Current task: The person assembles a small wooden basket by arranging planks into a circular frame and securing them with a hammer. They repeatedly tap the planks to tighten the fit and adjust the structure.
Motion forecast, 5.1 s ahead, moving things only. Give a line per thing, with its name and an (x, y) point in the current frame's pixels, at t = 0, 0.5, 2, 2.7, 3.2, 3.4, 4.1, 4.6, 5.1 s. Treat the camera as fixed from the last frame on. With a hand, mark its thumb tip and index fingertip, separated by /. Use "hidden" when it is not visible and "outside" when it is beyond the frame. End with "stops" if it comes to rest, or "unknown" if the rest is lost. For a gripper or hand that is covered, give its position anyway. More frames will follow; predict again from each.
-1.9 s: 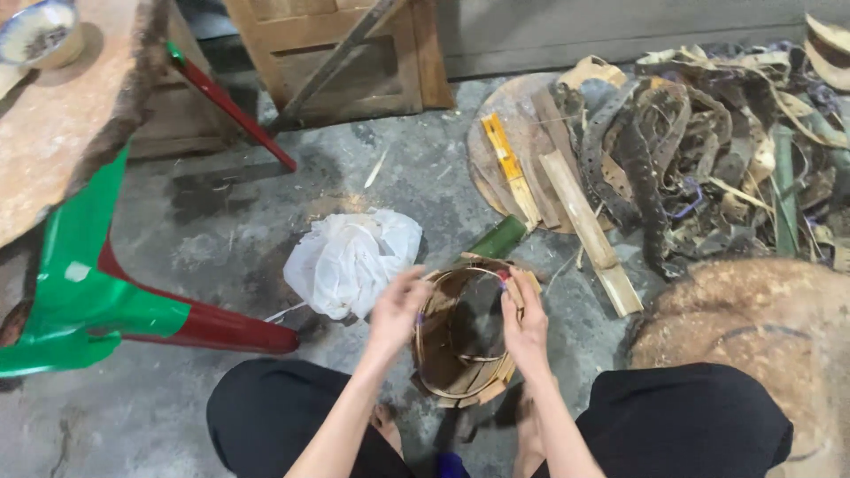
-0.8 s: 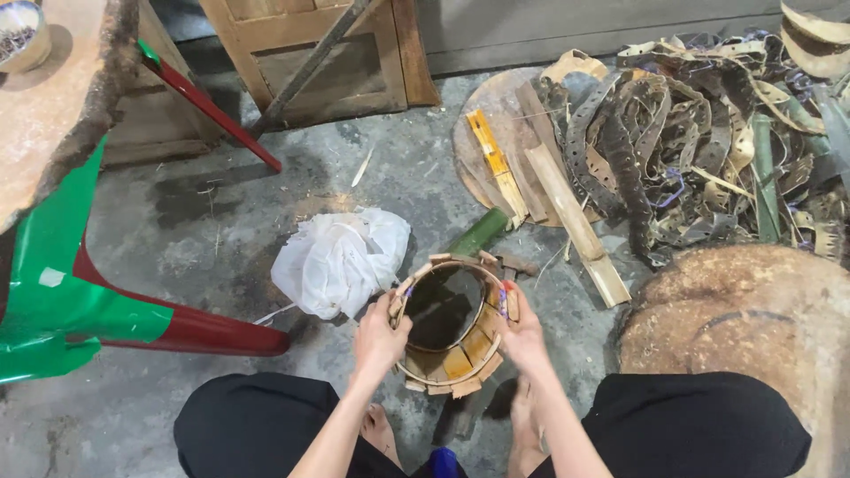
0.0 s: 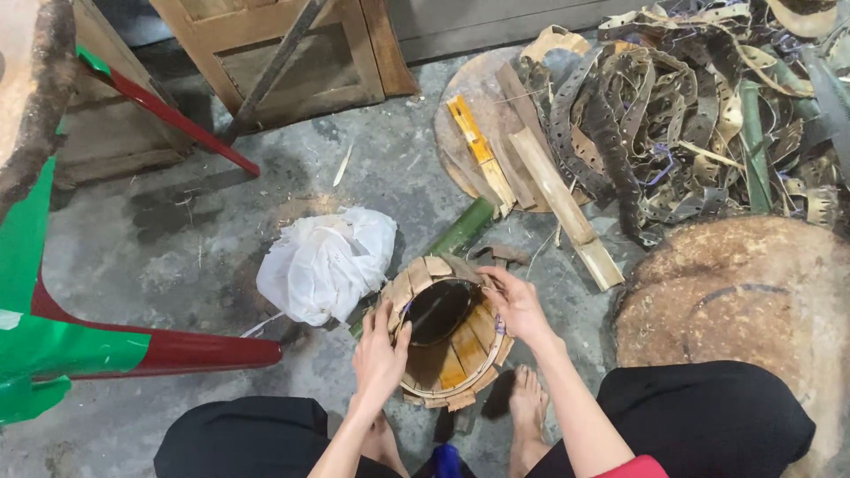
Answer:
left hand: (405, 323)/(389, 301) (407, 324)/(389, 302) (461, 290)/(463, 271) (411, 287)/(402, 254) (412, 329)/(398, 292) (420, 319)/(402, 285) (425, 298)/(430, 275) (428, 306)/(433, 291) (432, 299)/(434, 282)
right hand: (483, 290)/(477, 273) (481, 291)/(478, 265) (485, 292)/(480, 277) (485, 297)/(477, 276) (443, 294)/(433, 264) (441, 289)/(431, 274) (446, 291)/(436, 270) (450, 295)/(450, 281) (449, 295)/(449, 282)

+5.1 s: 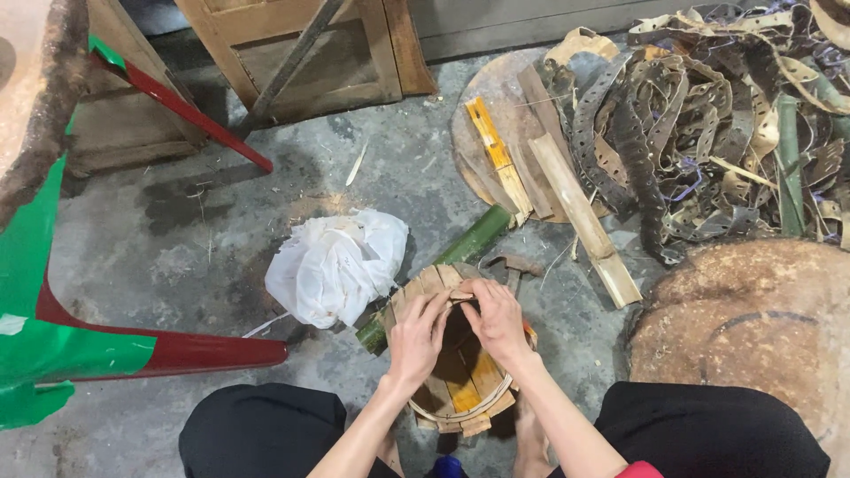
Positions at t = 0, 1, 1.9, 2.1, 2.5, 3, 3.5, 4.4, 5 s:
wooden slat basket: (458, 351) (454, 354) (456, 351) (456, 351) (449, 351) (452, 364) (450, 287) (428, 293) (412, 328)
left hand: (446, 312)/(449, 295) (446, 316)/(457, 300) (439, 324)/(451, 297) (440, 330)/(435, 289) (421, 351)/(418, 308) (429, 396)/(437, 347) (444, 443)/(428, 422) (410, 349)/(420, 328) (362, 376)/(367, 361)
right hand: (464, 307)/(464, 294) (470, 305)/(457, 290) (477, 307)/(466, 292) (477, 306)/(468, 291) (473, 331)/(480, 320) (476, 342)/(467, 334) (480, 360)/(472, 343) (446, 381)/(425, 344) (540, 382)/(506, 357)

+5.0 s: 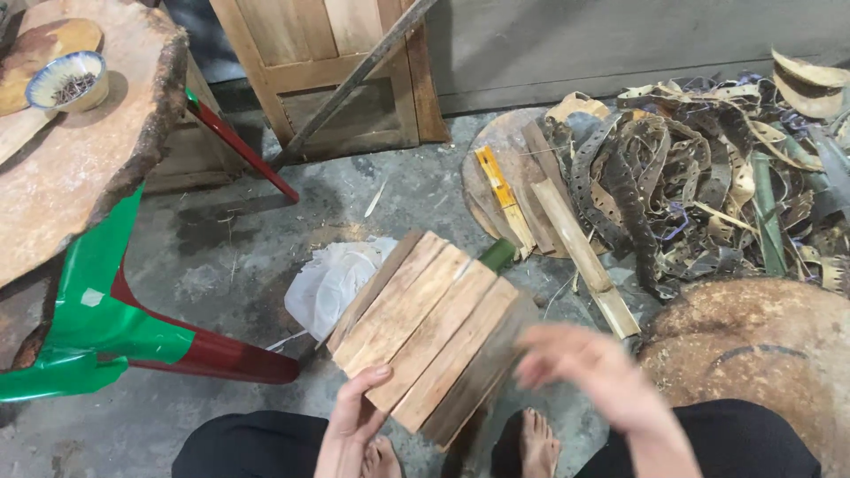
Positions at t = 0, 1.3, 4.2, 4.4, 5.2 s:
wooden slat basket: (432, 335) (427, 316) hidden (374, 283) (358, 290)
green bamboo tube: (494, 258) (494, 258) (482, 239) (483, 235) (494, 245)
left hand: (387, 373)/(388, 365) (375, 299)/(379, 302) unknown
right hand: (552, 361)/(522, 344) (513, 304)/(510, 314) (455, 251)/(487, 257) (458, 250)/(467, 252) (473, 276)/(484, 245)

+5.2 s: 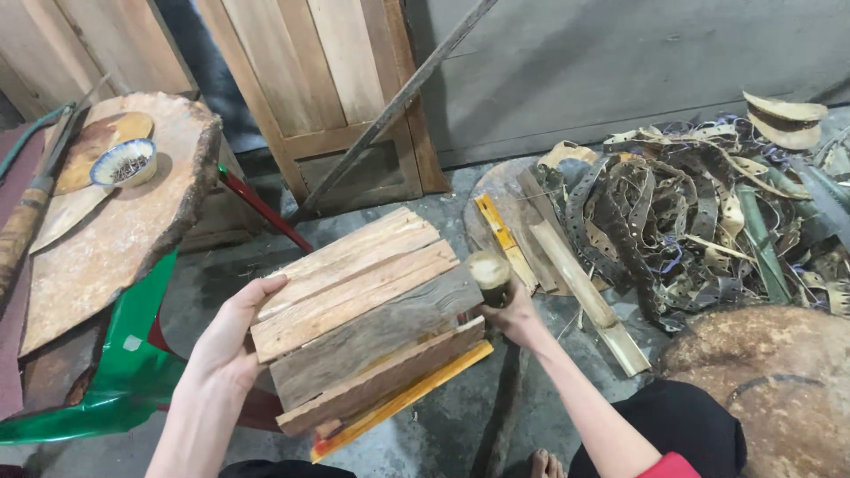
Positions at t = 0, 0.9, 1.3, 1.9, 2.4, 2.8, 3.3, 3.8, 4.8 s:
wooden slat basket: (369, 325) (381, 330) (383, 333) (397, 329) (405, 325) (404, 323) (397, 320) stops
green bamboo tube: (493, 281) (476, 314) (487, 311) (491, 323) (500, 297) (492, 282) (476, 266) stops
claw hammer: (510, 405) (510, 405) (510, 405) (510, 405) (510, 405) (510, 405) (518, 396) (523, 386) (565, 362)
left hand: (293, 271)/(304, 285) (321, 278)/(330, 282) (329, 304)/(335, 299) (353, 285)/(345, 288) (362, 279)/(363, 278) (357, 282)/(357, 284) (347, 281)/(348, 283) (342, 285)/(344, 286) (346, 282)/(340, 293)
right hand: (475, 311)/(484, 282) (476, 350)/(467, 310) (468, 343)/(465, 282) (484, 347)/(473, 298) (491, 335)/(489, 266) (503, 327)/(493, 267) (494, 407)/(516, 402) (496, 417)/(526, 416) (551, 367)/(546, 374)

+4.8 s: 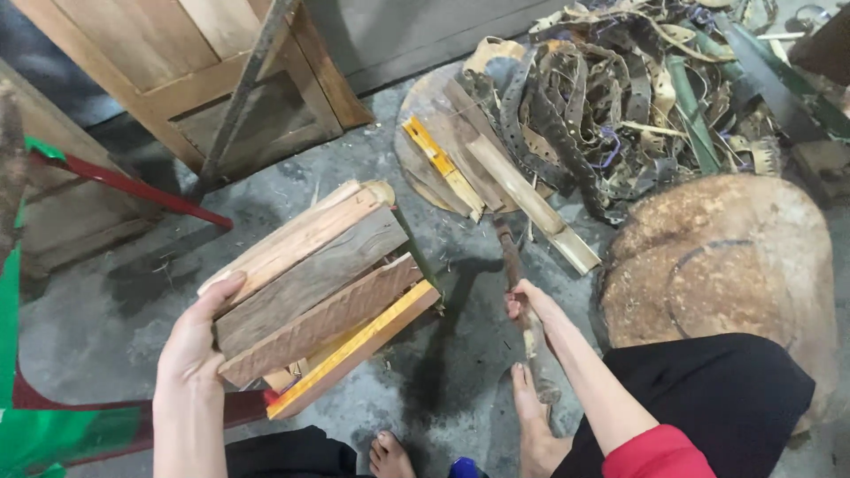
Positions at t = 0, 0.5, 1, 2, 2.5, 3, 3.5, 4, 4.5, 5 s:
wooden slat basket: (321, 295) (329, 307) (328, 306) (305, 333) (265, 312) (336, 312) stops
claw hammer: (519, 292) (454, 290) (454, 290) (454, 290) (454, 290) (454, 290) (454, 290) (468, 286) (477, 255) (412, 301)
left hand: (249, 274)/(250, 285) (251, 289)/(252, 293) (247, 291)/(253, 291) (265, 293)/(270, 282) (299, 281)/(304, 258) (271, 291)/(278, 274) (253, 292)/(261, 285) (256, 288)/(268, 284) (260, 277)/(271, 273) (256, 283)/(265, 279)
right hand: (508, 292)/(503, 299) (500, 324)/(504, 319) (507, 338)/(513, 340) outside outside (536, 140)/(536, 152) (457, 321)/(474, 317) (461, 320)/(490, 316) (509, 282)/(517, 273) (538, 309)/(527, 293)

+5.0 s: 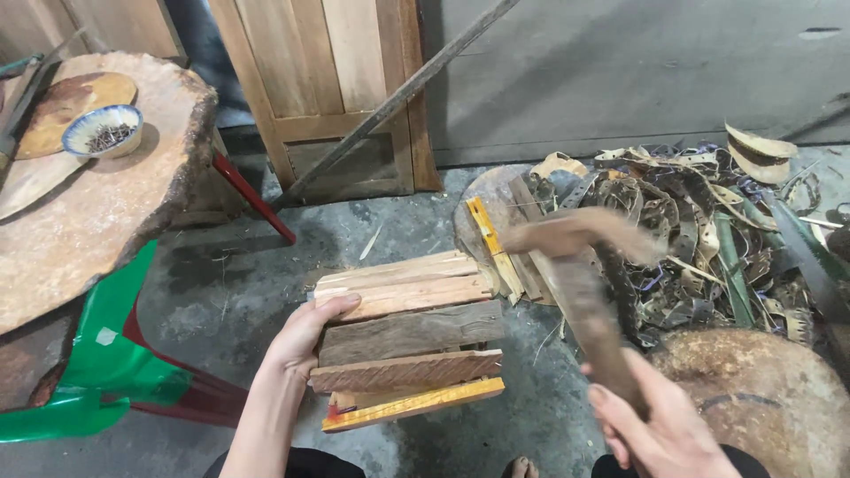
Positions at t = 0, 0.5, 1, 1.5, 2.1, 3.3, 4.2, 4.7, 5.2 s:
wooden slat basket: (409, 339) (408, 341) (406, 337) (414, 336) (428, 340) (419, 334) stops
claw hammer: (598, 332) (546, 324) (582, 319) (561, 329) (569, 330) (587, 338) (586, 306) (577, 301) (541, 314)
left hand: (356, 299)/(357, 298) (353, 302)/(351, 303) (354, 301)/(355, 301) (357, 298)/(358, 300) (375, 305)/(380, 302) (369, 298)/(367, 297) (363, 312)/(365, 302) (366, 313)/(368, 305) (368, 314)/(373, 307)
right hand: (595, 394)/(583, 378) (569, 375)/(556, 370) (590, 377)/(570, 376) (576, 381)/(558, 384) (579, 387)/(558, 389) (579, 386)/(561, 390) (585, 378)/(570, 368) (592, 375)/(598, 369) (570, 378)/(560, 360)

